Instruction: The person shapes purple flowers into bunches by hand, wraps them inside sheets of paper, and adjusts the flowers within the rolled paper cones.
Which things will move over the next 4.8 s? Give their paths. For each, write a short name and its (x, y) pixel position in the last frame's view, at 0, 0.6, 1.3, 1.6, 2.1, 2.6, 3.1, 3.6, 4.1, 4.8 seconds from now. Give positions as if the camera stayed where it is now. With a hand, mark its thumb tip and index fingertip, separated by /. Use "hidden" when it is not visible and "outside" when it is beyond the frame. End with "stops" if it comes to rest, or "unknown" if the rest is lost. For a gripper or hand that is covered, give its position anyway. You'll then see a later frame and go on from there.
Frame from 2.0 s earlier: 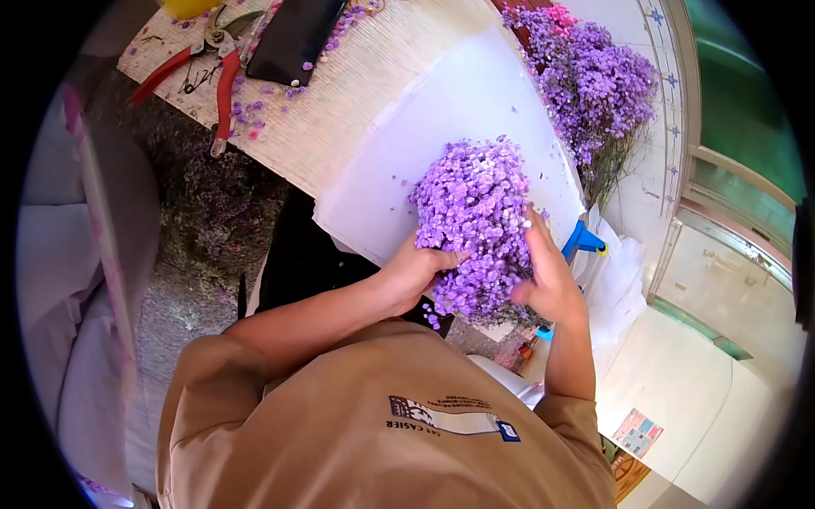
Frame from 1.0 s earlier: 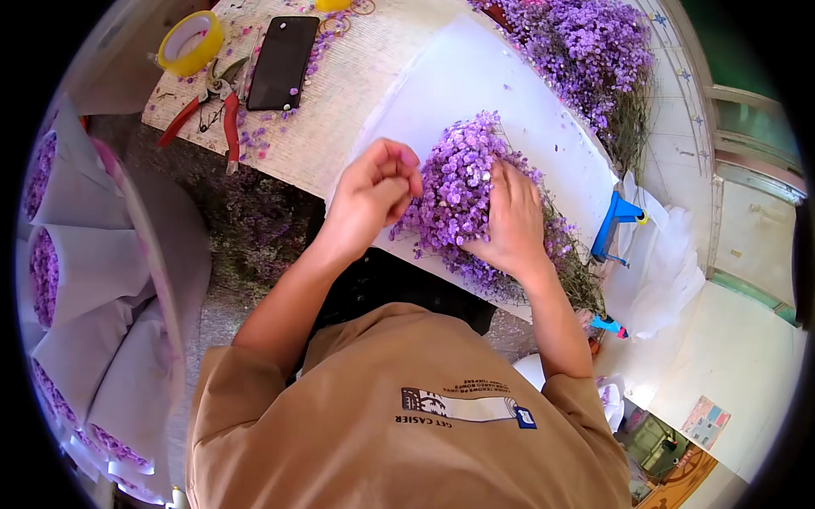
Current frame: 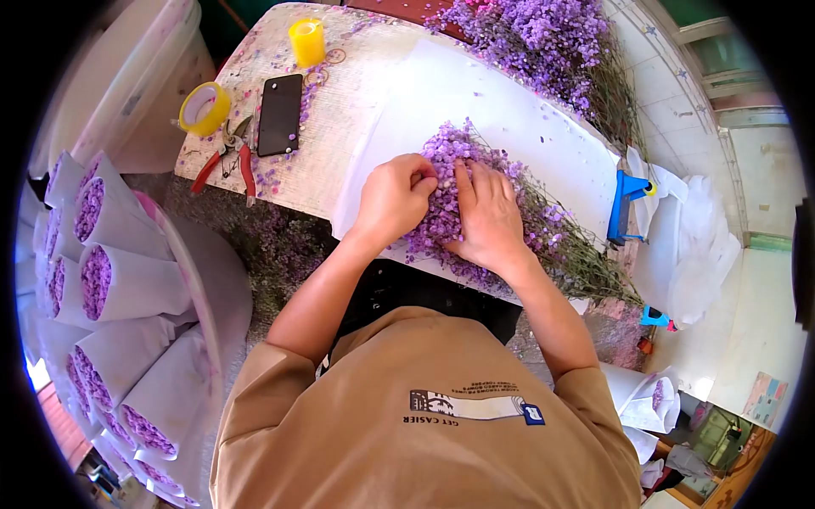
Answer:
bunch of purple flowers: (497, 211) (511, 220) (517, 222) (509, 221) (487, 214) (468, 196) (419, 193) (421, 194) (420, 191) (422, 178)
white wrapping paper sheet: (490, 146) (490, 146) (490, 146) (490, 146) (490, 146) (456, 179) (417, 190) (423, 192) (423, 187) (433, 230)
left hand: (432, 183)/(426, 178) (442, 191)/(444, 189) (447, 197)/(447, 192) (410, 201)/(411, 195) (406, 285)/(411, 284) (444, 279)/(443, 273) (403, 270)/(409, 263) (348, 248)/(344, 233) (357, 233)/(341, 219) (402, 229)/(416, 203)
right hand: (452, 237)/(461, 162) (456, 235)/(466, 165) (456, 235)/(465, 167) (454, 235)/(464, 167) (457, 230)/(469, 146) (467, 199)/(459, 136) (422, 200)/(403, 128) (416, 195)/(400, 124) (418, 195)/(401, 124) (422, 171)/(409, 119)

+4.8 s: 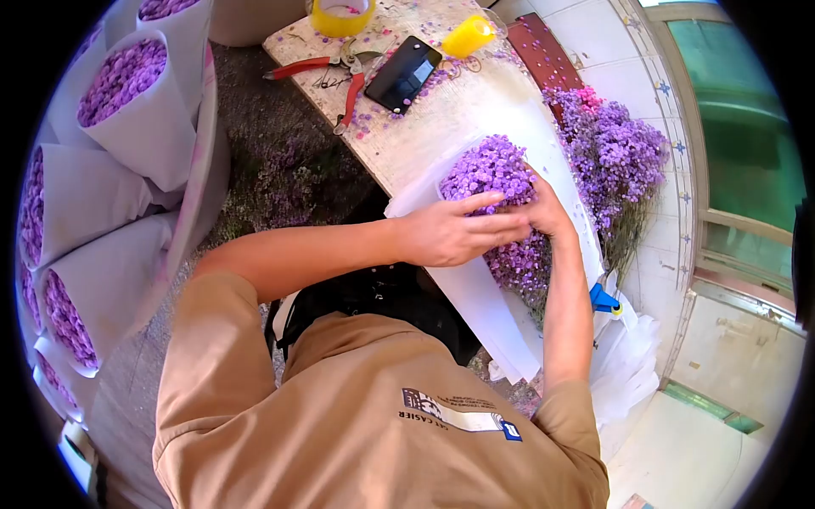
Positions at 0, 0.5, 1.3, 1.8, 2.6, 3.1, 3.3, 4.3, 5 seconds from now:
bunch of purple flowers: (504, 216) (535, 254) hidden hidden hidden hidden hidden hidden hidden
white wrapping paper sheet: (484, 261) (509, 275) (549, 263) (550, 256) (557, 257) (557, 262) (534, 271) (535, 262) (535, 284)
left hand: (476, 248)/(500, 235) (500, 221)/(511, 213) (497, 222)/(561, 213) (514, 196)/(551, 189) (517, 211)/(570, 202) (483, 290)/(507, 269) (485, 291)/(504, 268) (546, 205)/(538, 193) (509, 255)/(546, 242)
right hand: (500, 209)/(507, 161) (532, 215)/(527, 177) (537, 252)/(549, 200) (537, 274)/(558, 226) (559, 256)/(546, 232) (549, 241)/(560, 212) (515, 235)/(535, 209) (526, 263)/(548, 220) (519, 279)/(550, 250)

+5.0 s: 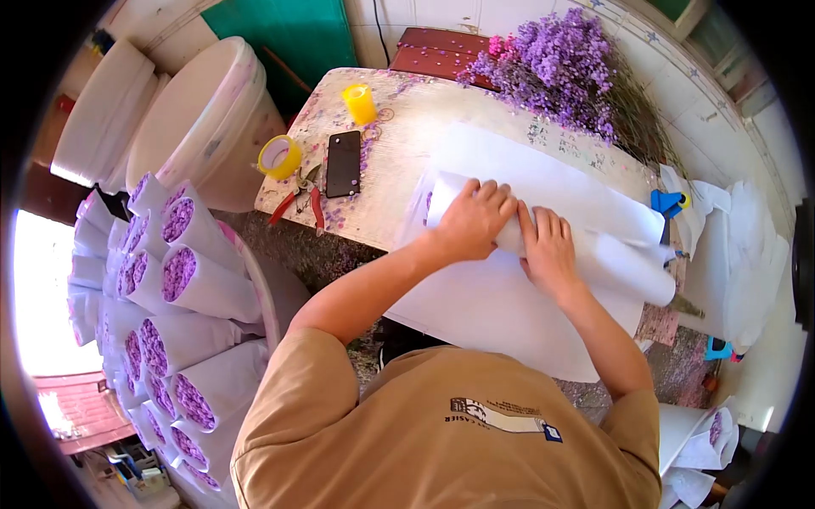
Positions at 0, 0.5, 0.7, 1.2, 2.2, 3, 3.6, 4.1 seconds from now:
left hand: (493, 235)/(511, 201) (367, 149)/(347, 130) (360, 158)/(331, 141) (415, 158)/(383, 126) (500, 256)/(521, 204) (523, 249)/(526, 203) (519, 251)/(520, 206) (517, 259)/(519, 213)
right hand: (525, 248)/(522, 204) (518, 268)/(505, 217) (517, 266)/(505, 218) (517, 267)/(504, 216) (539, 257)/(535, 202) (590, 307)/(601, 273) (604, 299)/(614, 261) (601, 296)/(612, 265)

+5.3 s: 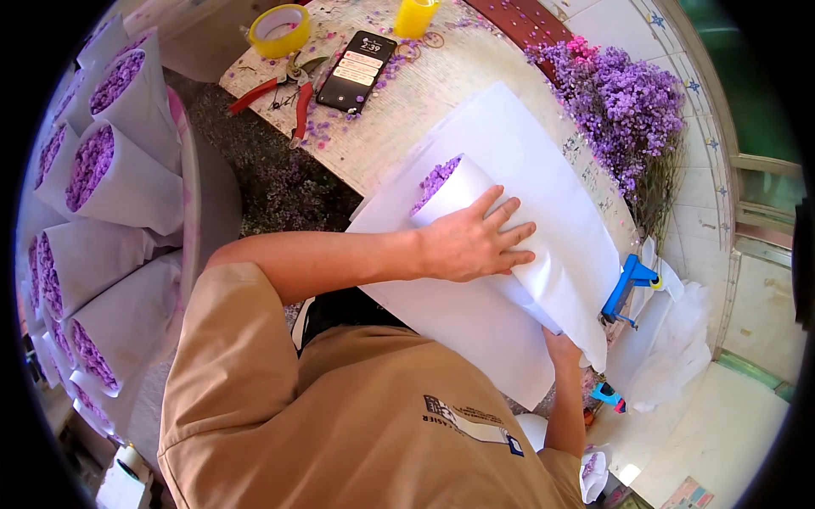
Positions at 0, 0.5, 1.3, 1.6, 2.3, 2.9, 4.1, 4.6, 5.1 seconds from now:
white wrapping paper sheet: (522, 257) (522, 258) (528, 264) (530, 276) (560, 304) (562, 301) (554, 286) (571, 302) (566, 302)
left hand: (508, 271)/(532, 255) (510, 270)/(532, 253) (503, 272)/(533, 258) (489, 293)/(533, 263) (481, 281)/(545, 249) (478, 280)/(548, 250) (539, 263)/(548, 233) (540, 253)/(547, 226) (531, 247)/(543, 222)
right hand: (544, 320)/(565, 300) (545, 318)/(568, 302) (534, 367)/(555, 330) (505, 316)/(509, 277) (663, 337)/(652, 336) (640, 337)/(633, 339) (509, 305)/(515, 313) (646, 306)/(638, 312) (622, 328)/(616, 330)

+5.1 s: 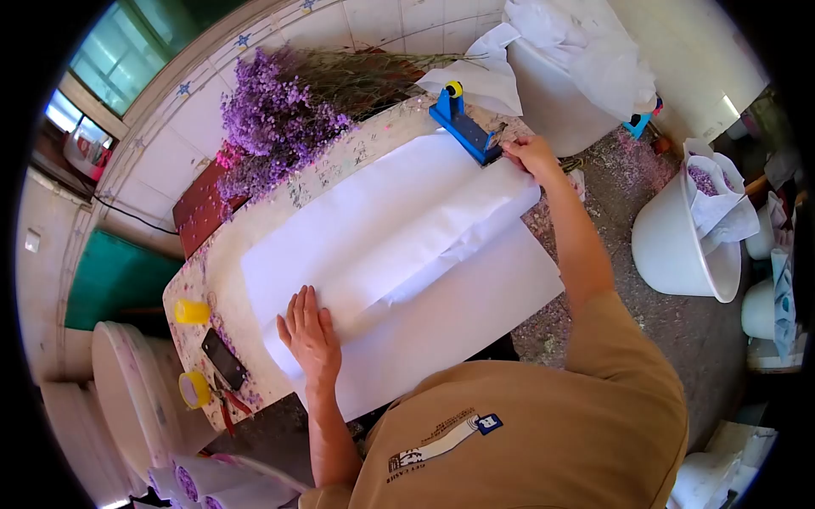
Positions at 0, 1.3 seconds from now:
white wrapping paper sheet: (407, 258) (366, 287)
left hand: (323, 310)/(310, 291) (279, 357)/(286, 356)
right hand: (504, 144)/(507, 151) (288, 349)/(270, 308)

